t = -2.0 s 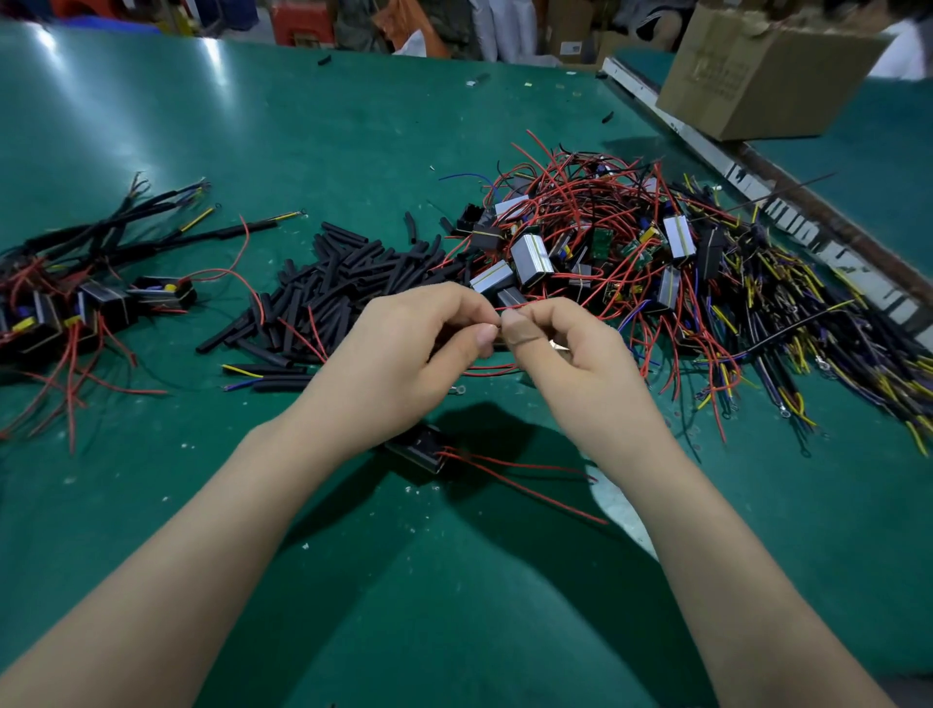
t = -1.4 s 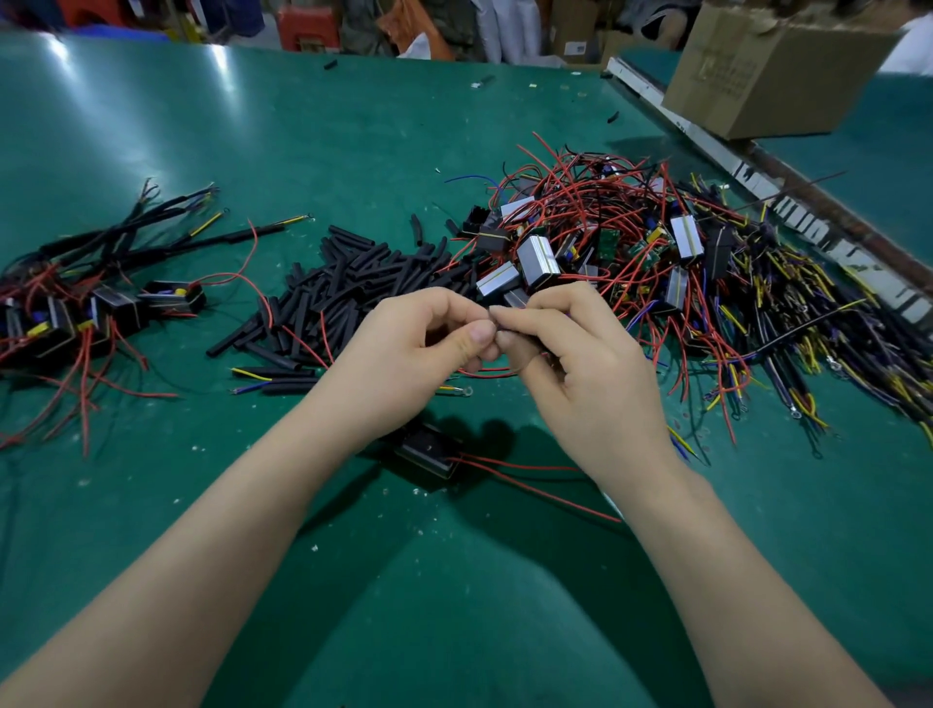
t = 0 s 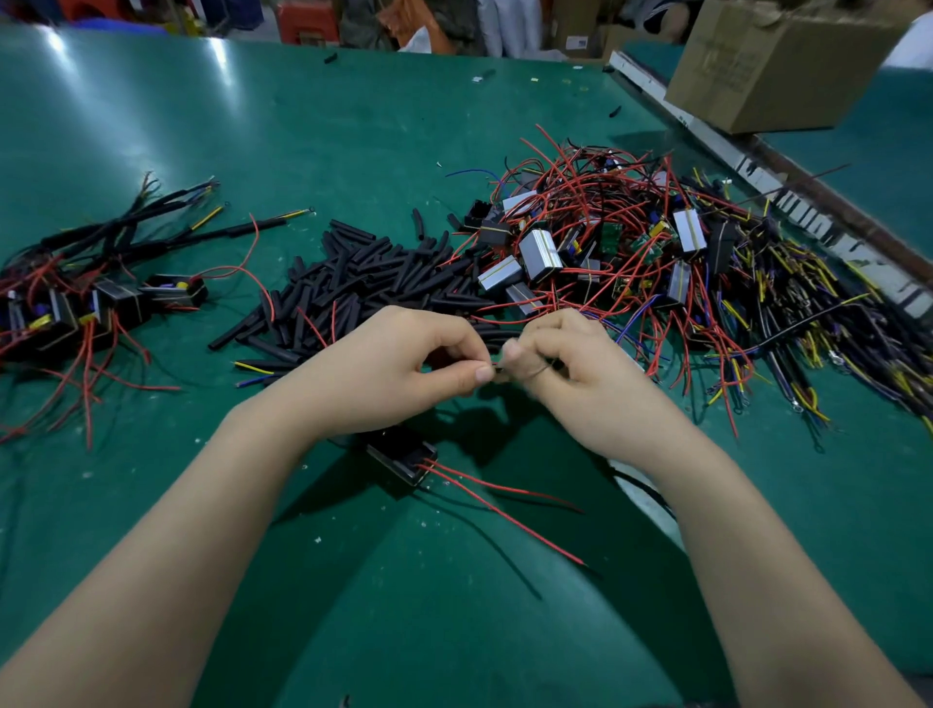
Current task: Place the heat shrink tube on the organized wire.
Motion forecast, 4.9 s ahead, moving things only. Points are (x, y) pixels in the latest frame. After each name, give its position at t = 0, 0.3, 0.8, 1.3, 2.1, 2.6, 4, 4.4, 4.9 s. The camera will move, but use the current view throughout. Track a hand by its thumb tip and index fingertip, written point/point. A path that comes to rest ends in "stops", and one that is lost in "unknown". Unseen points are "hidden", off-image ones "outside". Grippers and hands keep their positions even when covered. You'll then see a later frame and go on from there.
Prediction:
black cable with yellow and blue cores: (601, 460) (591, 427) (593, 454) (581, 446) (543, 343) (546, 358) (580, 451) (577, 446) hidden
left hand: (493, 375)/(492, 378) (493, 362)/(486, 374) (489, 358)/(489, 361) (504, 342)/(500, 356) (491, 329)/(496, 348) (490, 329)/(492, 345) (499, 364)/(497, 367) (493, 358)/(490, 370) (474, 355)/(478, 370)
right hand: (500, 345)/(493, 376) (522, 336)/(524, 344) (496, 350)/(498, 375) (515, 325)/(495, 354) (498, 347)/(502, 331) (499, 335)/(505, 329) (504, 342)/(496, 373) (523, 327)/(516, 335) (496, 365)/(488, 346)

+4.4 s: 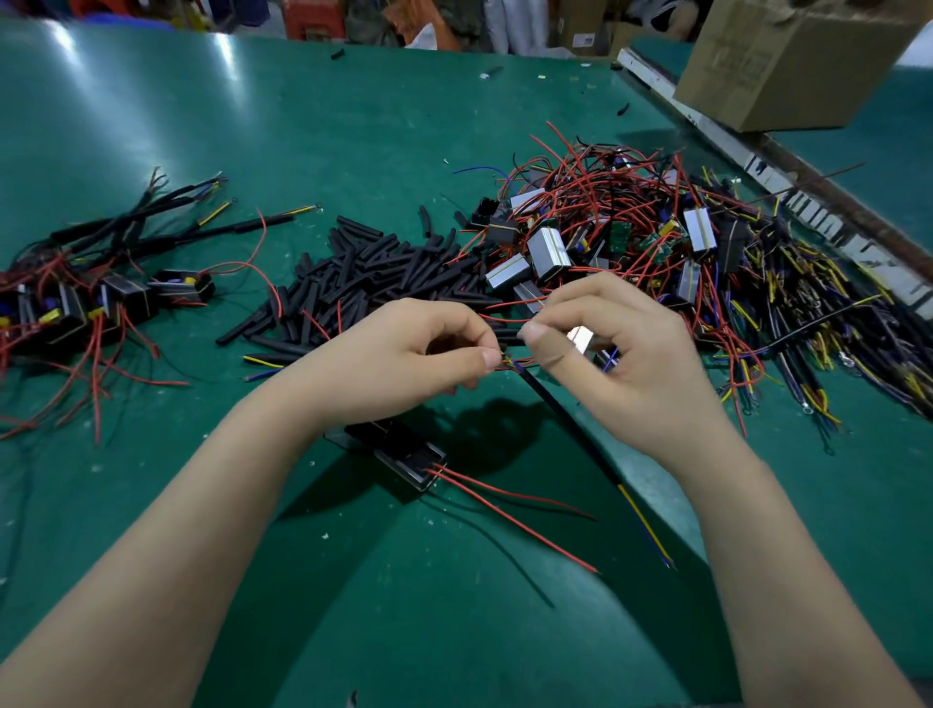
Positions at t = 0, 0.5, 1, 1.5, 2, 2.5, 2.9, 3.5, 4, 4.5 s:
black box component with red leads: (408, 455) (397, 457) (395, 458) (393, 458) (393, 458) (385, 457) (371, 493) (380, 497) (391, 493) (407, 486)
black cable with yellow and blue cores: (586, 445) hidden hidden hidden (611, 469) (595, 440) (531, 409) (546, 404) (561, 390) (573, 369)
black heat shrink tube: hidden hidden hidden (393, 404) (413, 390) (431, 377) (421, 416) (464, 393) (473, 380) (483, 364)
left hand: (501, 356)/(499, 368) (482, 353)/(487, 368) (485, 359)/(485, 376) (482, 374)/(481, 373) (489, 379)/(490, 371) (440, 401)/(449, 357) (423, 432)/(420, 417) (465, 404)/(467, 393) (478, 391)/(478, 377) (505, 367)/(500, 363)
right hand: (533, 325)/(525, 333) (504, 363)/(496, 344) (490, 371)/(495, 354) (489, 370)/(494, 365) (480, 372)/(498, 389) (514, 353)/(498, 345) (480, 416)/(474, 407) (498, 399)/(493, 378) (518, 379)/(507, 368) (530, 365)/(527, 341)

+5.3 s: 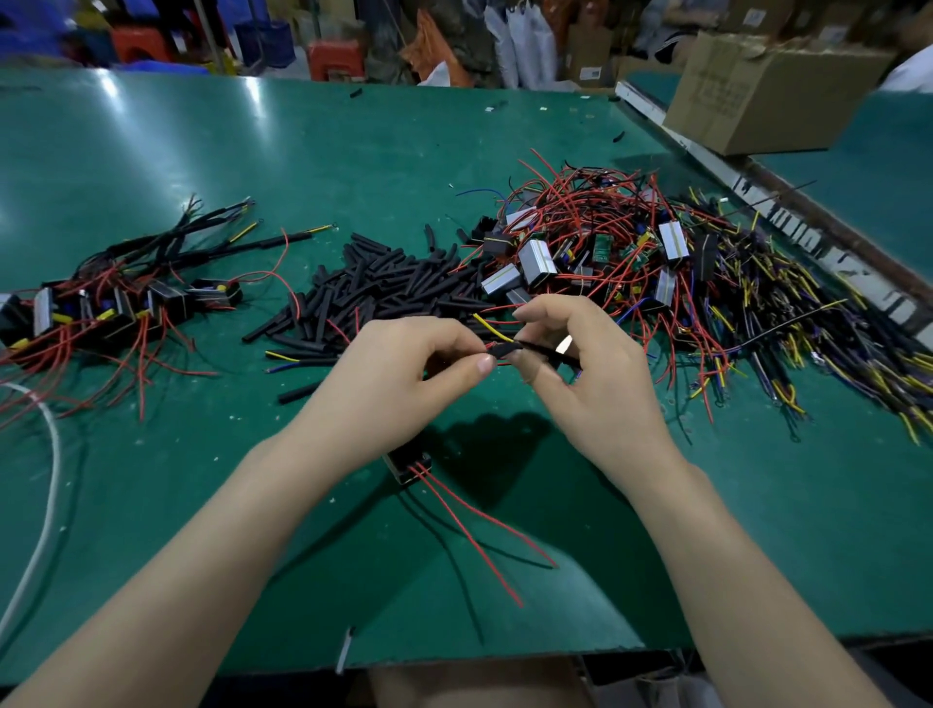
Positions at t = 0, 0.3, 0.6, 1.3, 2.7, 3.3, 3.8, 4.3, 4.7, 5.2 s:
black box component with red leads: (407, 460) (408, 460) (401, 451) (391, 457) (385, 461) (384, 467) (386, 466) (395, 461) (387, 456) (328, 487)
black cable with yellow and blue cores: (558, 358) (567, 360) (572, 357) (570, 363) (552, 378) (551, 371) (554, 373) (571, 362) (559, 353) (485, 321)
black heat shrink tube: (500, 350) (492, 343) (472, 357) (464, 369) (458, 397) (461, 397) (460, 400) (459, 383) (449, 368) (402, 350)
left hand: (489, 359)/(487, 364) (478, 351)/(474, 352) (428, 301)/(444, 317) (455, 361)/(463, 365) (475, 378)/(470, 380) (488, 368)/(490, 385) (490, 377)/(465, 399) (475, 358)/(474, 373) (458, 338)/(467, 382) (412, 345)/(435, 367)
right hand: (516, 355)/(516, 314) (519, 342)/(506, 353) (532, 334)/(511, 346) (524, 336)/(503, 343) (504, 362)/(495, 376) (505, 355)/(496, 368) (504, 365)/(494, 364) (533, 330)/(504, 350) (525, 329)/(514, 339) (505, 327)/(503, 304)

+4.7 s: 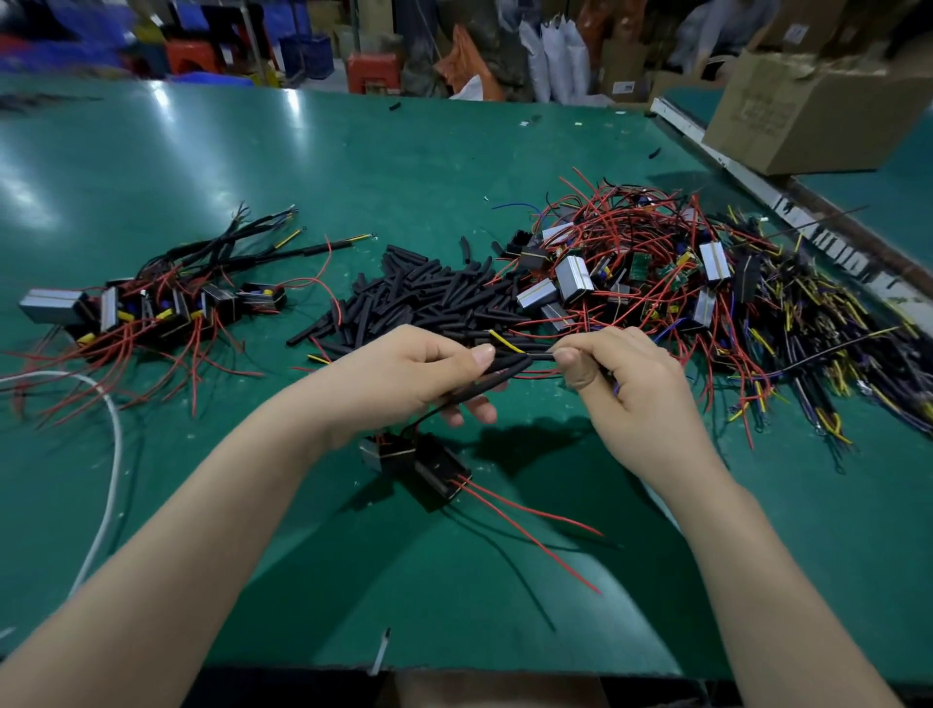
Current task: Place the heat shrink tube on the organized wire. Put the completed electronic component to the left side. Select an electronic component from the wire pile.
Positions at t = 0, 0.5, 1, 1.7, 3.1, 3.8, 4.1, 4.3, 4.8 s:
black box component with red leads: (430, 464) (391, 485) (294, 294) (218, 308) (155, 285) stops
black cable with yellow and blue cores: (601, 372) (546, 340) (216, 193) (217, 215) (201, 222) stops
black heat shrink tube: (488, 381) (448, 362) hidden hidden hidden hidden hidden hidden hidden
second black cable with yellow and blue cores: hidden hidden (374, 375) (374, 375) (491, 575) (472, 380) stops
box component with yellow part and red-black wires: hidden hidden hidden hidden hidden hidden (604, 311) (607, 314) (645, 294)
left hand: (499, 352)/(505, 395) (457, 358)/(479, 380) (224, 190)/(198, 182) (216, 253)/(190, 247) (450, 328)/(471, 321) (448, 312)/(473, 302) (488, 310)/(513, 297) (519, 298)/(537, 286) (525, 302)/(533, 278)
right hand: (565, 346)/(551, 355) (547, 344)/(544, 320) (222, 389)/(266, 320) (207, 328)/(199, 333) (468, 529)/(450, 518) (555, 310)/(566, 287) (600, 311)/(607, 279) (601, 317)/(597, 321) (614, 278)/(605, 282)

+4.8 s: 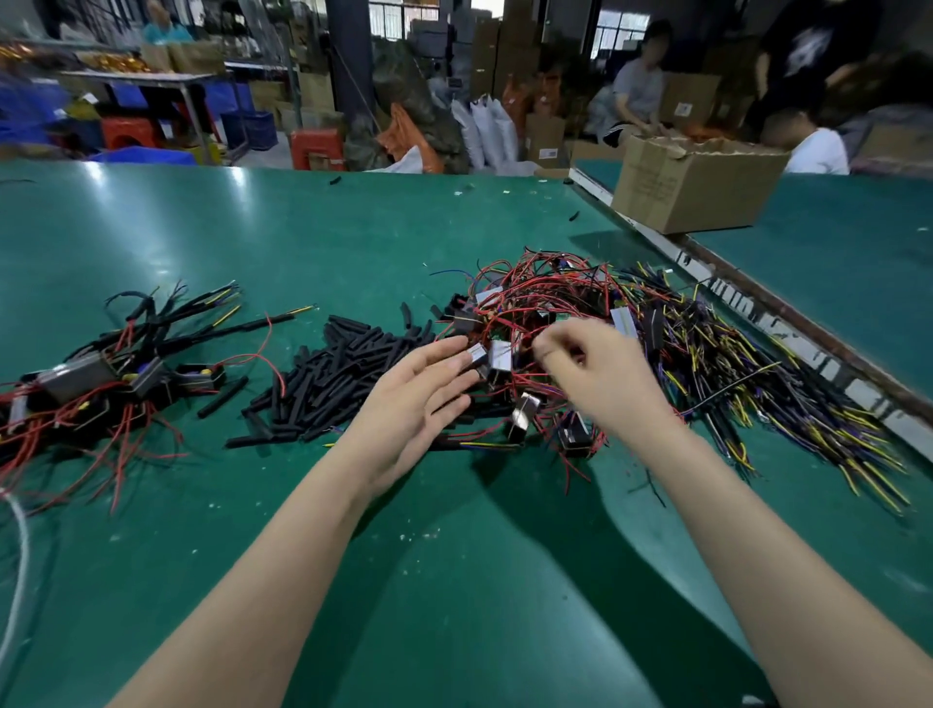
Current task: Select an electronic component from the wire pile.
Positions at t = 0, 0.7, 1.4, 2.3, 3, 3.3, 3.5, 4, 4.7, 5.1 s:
box component with yellow part and red-black wires: (569, 350) (601, 315) (633, 175) (690, 105) (678, 260) (669, 263) (665, 280) (627, 295) (576, 316) (554, 212)
gray box component with red wires: (500, 358) (500, 358) (523, 345) (538, 320) (560, 299) (547, 302) (542, 322) (545, 320) (577, 328) (594, 332)
left hand: (461, 367)/(467, 343) (445, 362)/(458, 348) (426, 351)/(456, 338) (515, 259)/(505, 220) (652, 152)/(635, 191) (612, 161)/(592, 199) (597, 187)/(589, 214) (564, 227)/(581, 225) (562, 178)/(576, 191) (536, 12)/(557, 26)
right hand: (540, 338)/(533, 341) (588, 297)/(590, 293) (637, 156)/(636, 144) (683, 89)/(680, 69) (577, 288)/(592, 285) (561, 287)/(600, 298) (550, 299)/(592, 326) (573, 288)/(624, 295) (552, 379)/(538, 351) (630, 310)/(632, 305)

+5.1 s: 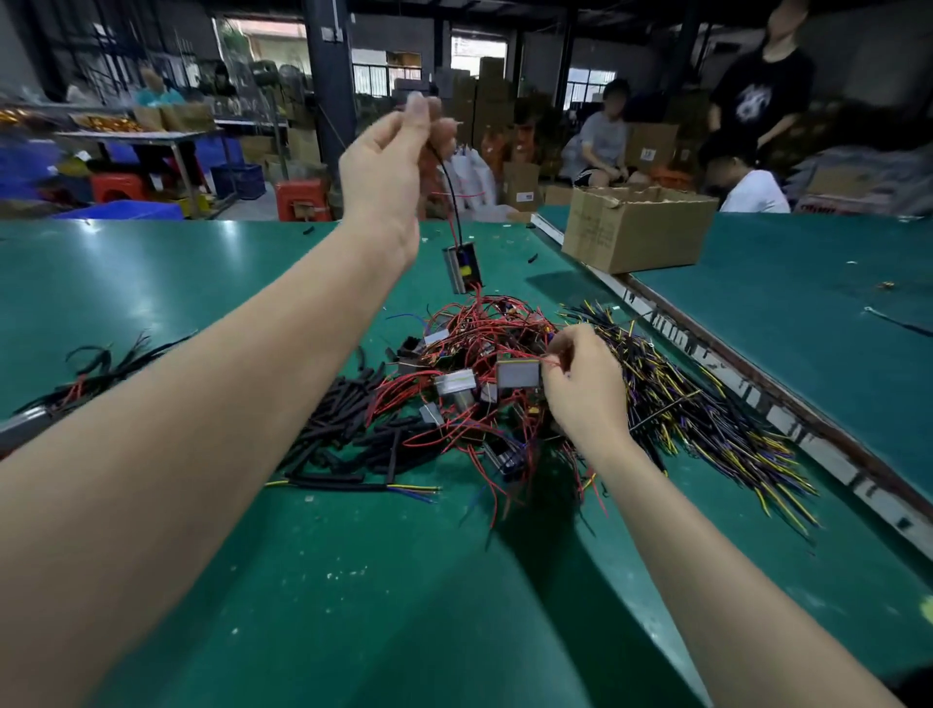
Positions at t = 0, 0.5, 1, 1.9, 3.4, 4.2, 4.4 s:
box component with yellow part and red-black wires: (462, 269) (375, 305) (357, 366) (328, 556) (404, 531) (415, 534) (416, 532)
gray box component with red wires: (518, 374) (582, 380) (578, 444) (562, 446) stops
left hand: (426, 108)/(445, 118) (330, 171)/(349, 176) (410, 218)/(422, 241) (381, 415)/(407, 449) (339, 369)/(325, 345) (476, 415)/(481, 418) (413, 337)/(422, 350)
right hand: (551, 352)/(552, 347) (610, 377)/(612, 355) (636, 363)/(605, 343) (406, 389)/(408, 372) (433, 414)/(443, 402) (476, 407)/(484, 395) (469, 414)/(483, 408)

